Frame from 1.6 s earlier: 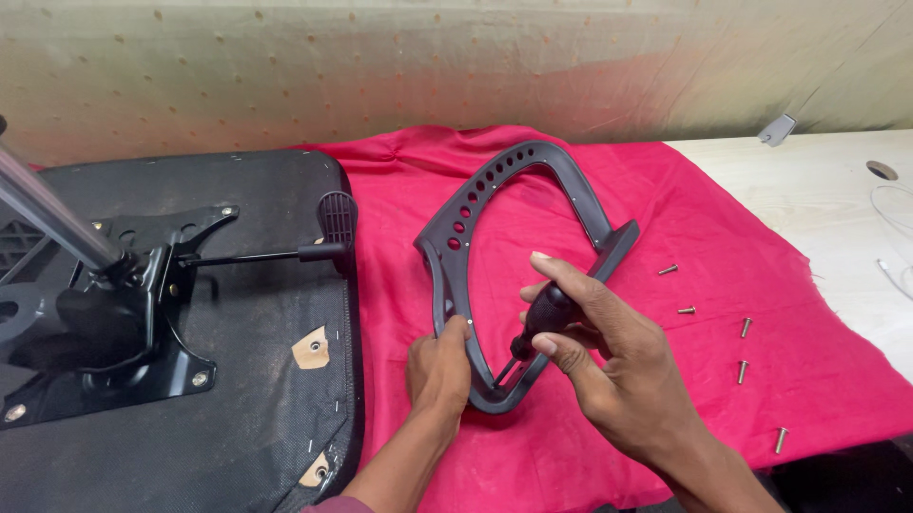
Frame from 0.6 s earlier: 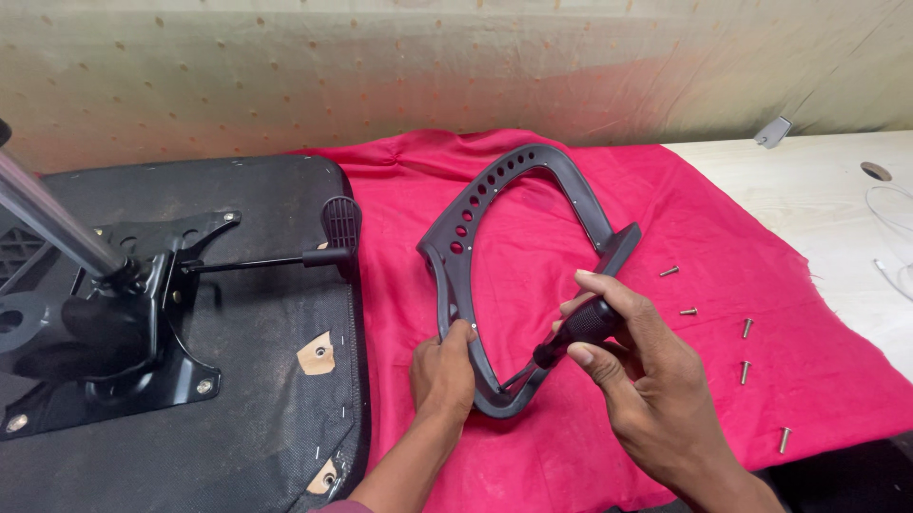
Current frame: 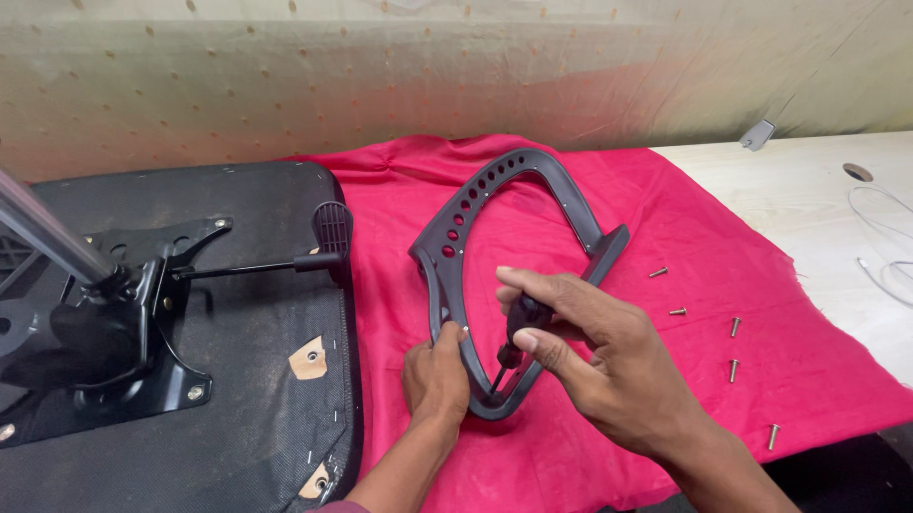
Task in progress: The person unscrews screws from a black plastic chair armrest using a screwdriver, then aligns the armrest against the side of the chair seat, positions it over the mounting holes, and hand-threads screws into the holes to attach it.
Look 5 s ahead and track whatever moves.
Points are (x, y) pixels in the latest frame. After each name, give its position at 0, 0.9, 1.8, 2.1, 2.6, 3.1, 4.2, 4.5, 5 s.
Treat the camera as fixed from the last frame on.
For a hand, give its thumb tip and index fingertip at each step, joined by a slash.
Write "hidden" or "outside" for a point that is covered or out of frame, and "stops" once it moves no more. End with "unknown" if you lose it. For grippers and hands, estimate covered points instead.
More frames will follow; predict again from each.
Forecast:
black plastic loop armrest: (591, 275) (579, 289) (581, 292) (572, 304) (577, 316) (568, 328) (567, 317) stops
black-handled screwdriver: (512, 349) (547, 351) (522, 366) (524, 376) (534, 412) (533, 382) (510, 423) (509, 428) (505, 419)
right hand: (525, 341)/(509, 281) (563, 352)/(580, 283) (528, 378)/(526, 307) (535, 397)/(542, 323) (529, 439)/(545, 378) (545, 376)/(531, 308) (514, 443)/(504, 395) (490, 441)/(498, 395) (486, 433)/(500, 380)

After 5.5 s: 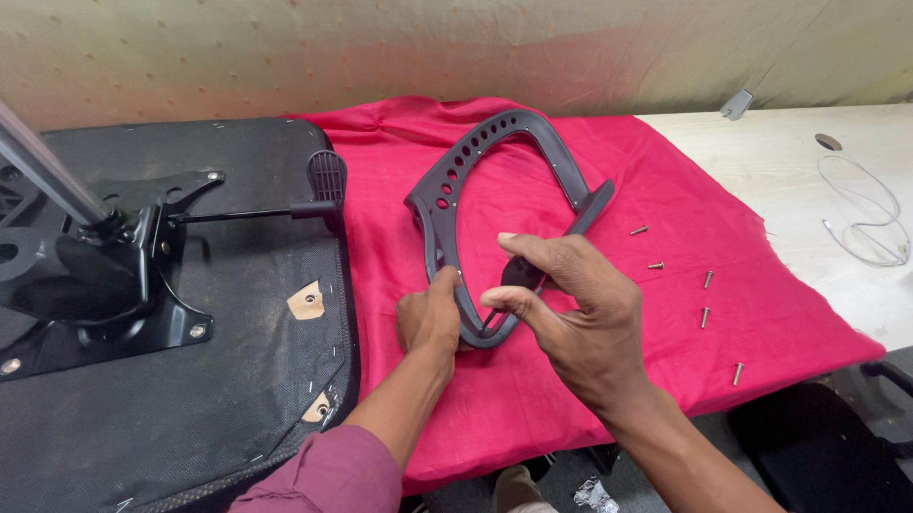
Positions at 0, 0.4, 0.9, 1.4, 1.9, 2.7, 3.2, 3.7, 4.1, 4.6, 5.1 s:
black plastic loop armrest: (573, 232) (579, 219) (577, 225) (582, 219) (586, 213) (590, 200) (583, 217) (563, 250) (566, 246) (556, 255) (569, 244)
black-handled screwdriver: (509, 289) (503, 282) (499, 282) (510, 277) (508, 270) (520, 274) (507, 279) (509, 300) (525, 313) (516, 315) (527, 315)
right hand: (495, 292)/(508, 233) (511, 260)/(513, 208) (507, 265)/(504, 203) (506, 256)/(510, 194) (510, 256)/(504, 188) (511, 243)/(527, 206) (490, 277)/(495, 233) (490, 317)/(497, 258) (516, 329)/(539, 254) (512, 332)/(526, 276) (544, 320)/(545, 257)

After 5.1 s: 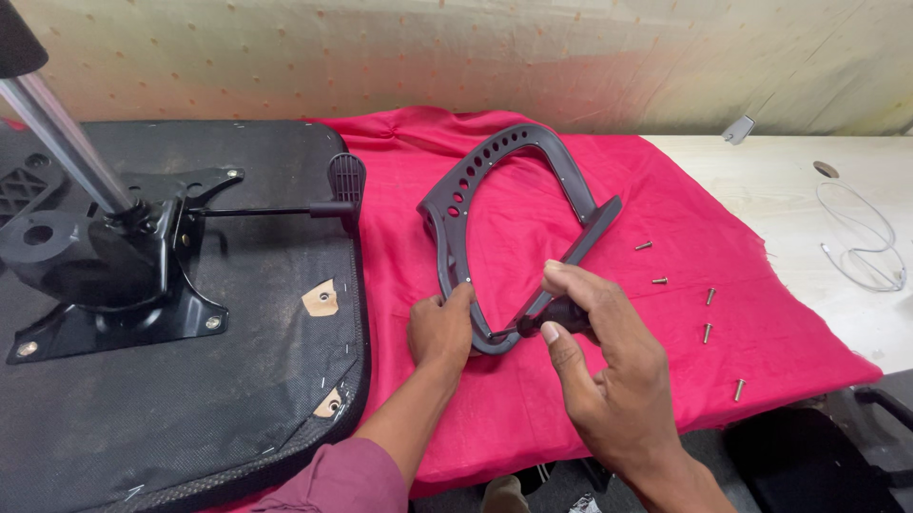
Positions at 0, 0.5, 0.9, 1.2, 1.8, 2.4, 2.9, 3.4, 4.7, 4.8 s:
black plastic loop armrest: (573, 258) (562, 269) (562, 267) (564, 268) (565, 268) (587, 244) (595, 226) (591, 234) stops
black-handled screwdriver: (534, 323) (527, 338) (517, 334) (517, 335) (517, 336) (543, 304) (544, 299) (533, 298) (522, 289) (521, 289)
right hand: (550, 329)/(553, 269) (523, 356)/(541, 304) (512, 356)/(517, 302) (496, 344)/(524, 305) (513, 353)/(496, 302) (553, 301)/(553, 240) (549, 287)/(551, 225) (531, 281)/(541, 235) (515, 277)/(519, 237) (512, 282)/(519, 246)

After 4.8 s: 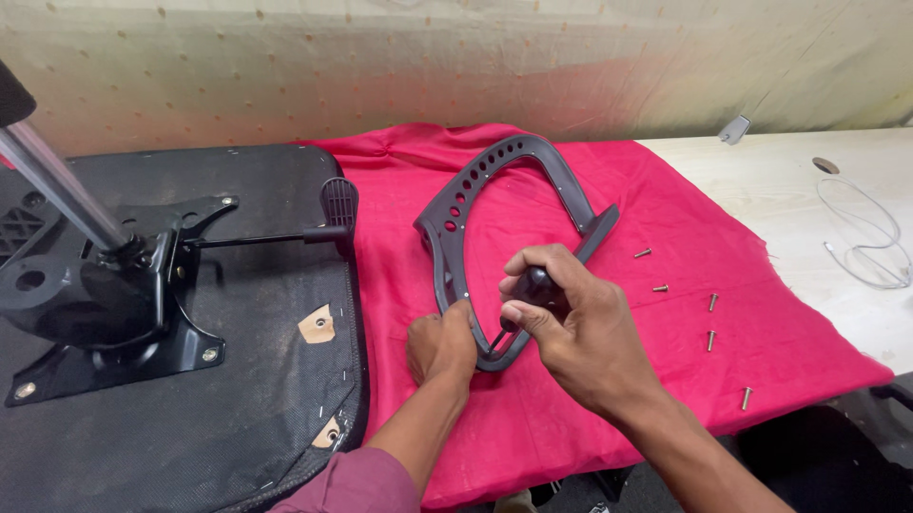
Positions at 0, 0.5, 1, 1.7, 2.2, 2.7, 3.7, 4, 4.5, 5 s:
black plastic loop armrest: (583, 249) (587, 249) (558, 286) (542, 200) (527, 189) (530, 198) (448, 186) (396, 190) (385, 187) (359, 177)
black-handled screwdriver: (515, 313) (513, 320) (610, 345) (553, 292) (577, 330) stops
black chair seat with gas lift base: (163, 308) (163, 308) (163, 308) (163, 308) (163, 308) (163, 308) (163, 308) (163, 308) (155, 257) (160, 255)
left hand: (465, 311)/(459, 333) (466, 302)/(460, 335) (470, 324)/(468, 335) (472, 310)/(496, 304) (468, 338)/(509, 343) (463, 346)/(500, 354) (450, 319)/(471, 351) (320, 235)/(314, 237) (318, 214)/(302, 198) (310, 150)/(284, 166)
right hand: (506, 305)/(512, 268) (505, 306)/(518, 265) (632, 271)/(628, 290) (561, 265)/(563, 271) (472, 304)/(461, 312) (482, 305)/(482, 315) (415, 238)/(436, 245) (371, 256)/(404, 261) (359, 258)/(400, 255) (338, 252)/(378, 252)

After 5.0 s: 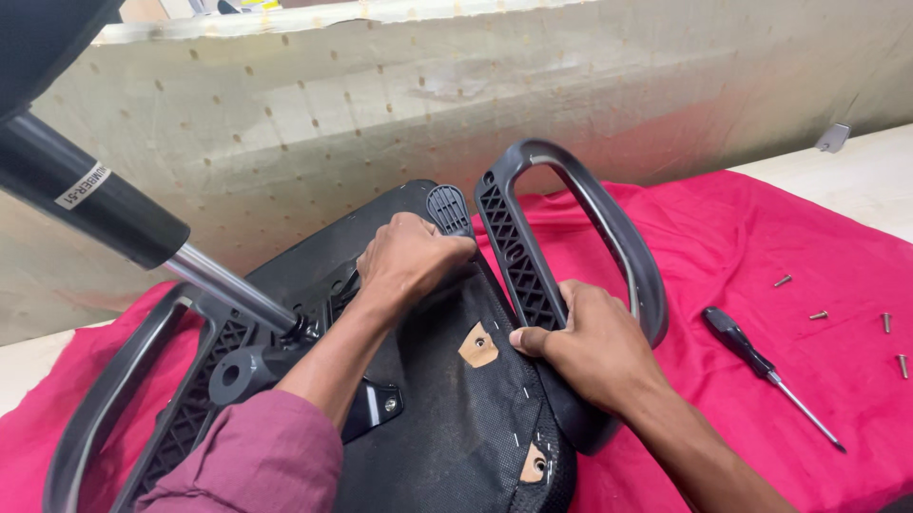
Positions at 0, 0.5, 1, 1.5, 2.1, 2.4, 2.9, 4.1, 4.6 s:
black plastic loop armrest: (519, 265) (493, 283) (484, 299) (482, 309) (485, 325) (475, 329) (476, 345) (480, 366) (485, 363)
black chair seat with gas lift base: (331, 368) (334, 374) (338, 379) (337, 379) (341, 380) stops
left hand: (463, 250)/(438, 268) (461, 252)/(424, 250) (468, 258)/(432, 258) (468, 276)/(439, 264) (467, 279)/(437, 260) (460, 275)/(436, 267) stops
right hand: (515, 338)/(547, 331) (495, 355)/(524, 348) (486, 368)/(536, 363) (480, 372)/(543, 348) (522, 429)/(552, 396) (512, 437)/(549, 397) (512, 454)/(553, 425) (510, 484)/(569, 453) (515, 484)/(568, 438)

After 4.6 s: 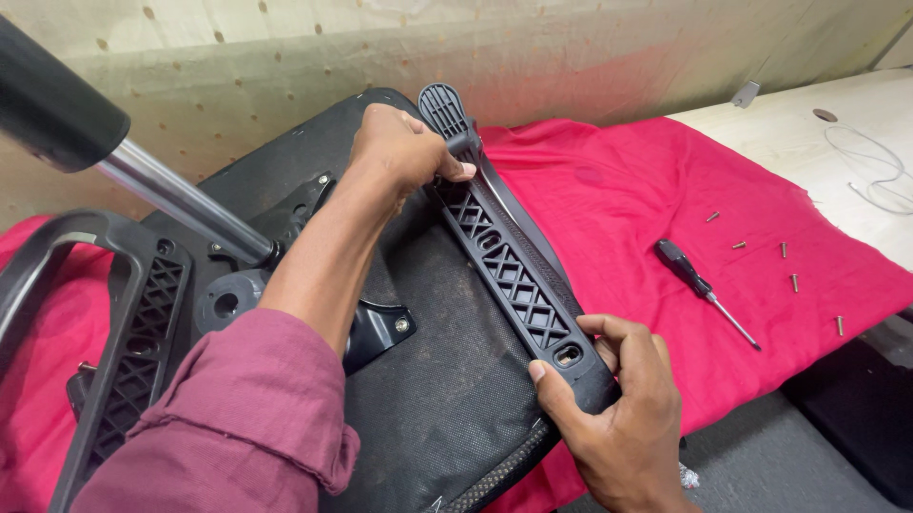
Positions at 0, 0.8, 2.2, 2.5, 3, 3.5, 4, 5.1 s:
left hand: (461, 176)/(435, 164) (464, 179)/(434, 161) (461, 192)/(437, 169) (441, 163)/(439, 133) (458, 287)/(497, 282) (469, 288)/(506, 284) (456, 321)/(520, 302) (459, 316)/(500, 310)
right hand: (538, 372)/(587, 326) (505, 307)/(540, 294) (513, 287)/(502, 292) (514, 291)/(507, 294) (512, 289)/(492, 280) (511, 290)/(502, 281) (510, 297)/(532, 269) (718, 272)/(720, 282)

